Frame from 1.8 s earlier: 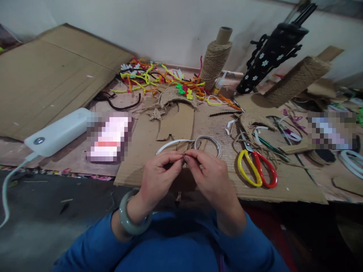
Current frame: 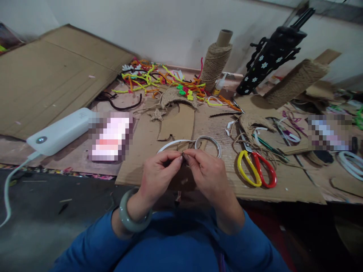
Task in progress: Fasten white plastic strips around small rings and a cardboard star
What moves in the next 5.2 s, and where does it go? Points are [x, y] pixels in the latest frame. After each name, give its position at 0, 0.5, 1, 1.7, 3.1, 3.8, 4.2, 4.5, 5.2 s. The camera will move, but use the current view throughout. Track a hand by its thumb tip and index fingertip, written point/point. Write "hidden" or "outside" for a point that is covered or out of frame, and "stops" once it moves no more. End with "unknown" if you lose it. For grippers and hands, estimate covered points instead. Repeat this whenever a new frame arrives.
right hand: [187, 155]/[179, 156] [187, 156]/[179, 157] [187, 157]/[180, 157] [188, 157]/[181, 157] [189, 161]/[186, 162] stops

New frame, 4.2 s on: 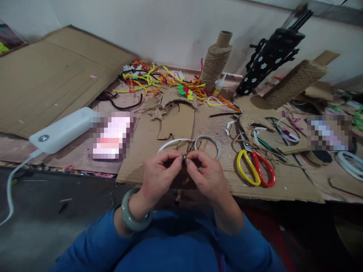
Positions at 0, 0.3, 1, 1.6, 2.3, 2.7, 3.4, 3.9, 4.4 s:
short white plastic strip: [185, 158] [184, 158] [184, 159] [185, 158] [182, 159] [182, 158] [188, 156] [189, 166] [199, 158]
left hand: [181, 157]/[184, 159] [180, 157]/[183, 158] [179, 157]/[182, 158] [181, 157]/[180, 152] [177, 154]/[177, 154] [173, 152]/[177, 153] [185, 161]/[186, 151] [186, 169]/[192, 166] [190, 166]/[192, 168]
right hand: [187, 160]/[184, 163] [187, 161]/[184, 164] [187, 160]/[185, 163] [187, 160]/[186, 164] [182, 162]/[184, 163] [187, 159]/[182, 163] [191, 158]/[182, 159] [193, 160]/[191, 158] [209, 145]/[207, 147]

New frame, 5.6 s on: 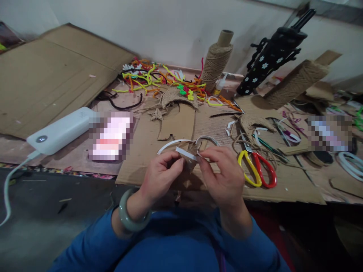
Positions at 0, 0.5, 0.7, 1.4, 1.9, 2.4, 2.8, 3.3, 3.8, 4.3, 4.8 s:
right hand: [199, 156]/[195, 155] [191, 157]/[186, 157] [191, 158]/[186, 158] [192, 157]/[185, 157] [190, 158]/[185, 158] [191, 157]/[185, 159] [191, 157]/[185, 160] [190, 158]/[184, 160] [190, 159]/[185, 162] stops

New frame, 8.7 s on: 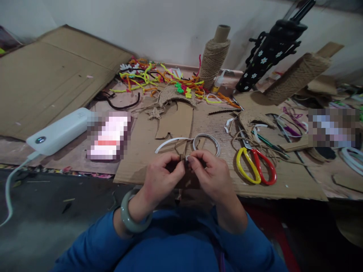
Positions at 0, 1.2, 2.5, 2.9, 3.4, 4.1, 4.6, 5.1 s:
short white plastic strip: [187, 158] [185, 158] [187, 160] [188, 168] [189, 179] [189, 159] stops
left hand: [181, 161]/[182, 166] [178, 156]/[181, 157] [184, 164]/[187, 162] [184, 165]/[186, 171] [186, 169]/[185, 180] [184, 165]/[186, 168] [188, 163]/[189, 166] [185, 162]/[186, 167]
right hand: [190, 158]/[186, 161] [191, 162]/[186, 162] [193, 161]/[188, 165] [191, 162]/[181, 165] [187, 160]/[185, 165] [196, 157]/[190, 156] [199, 154]/[194, 158] [205, 149]/[199, 153]

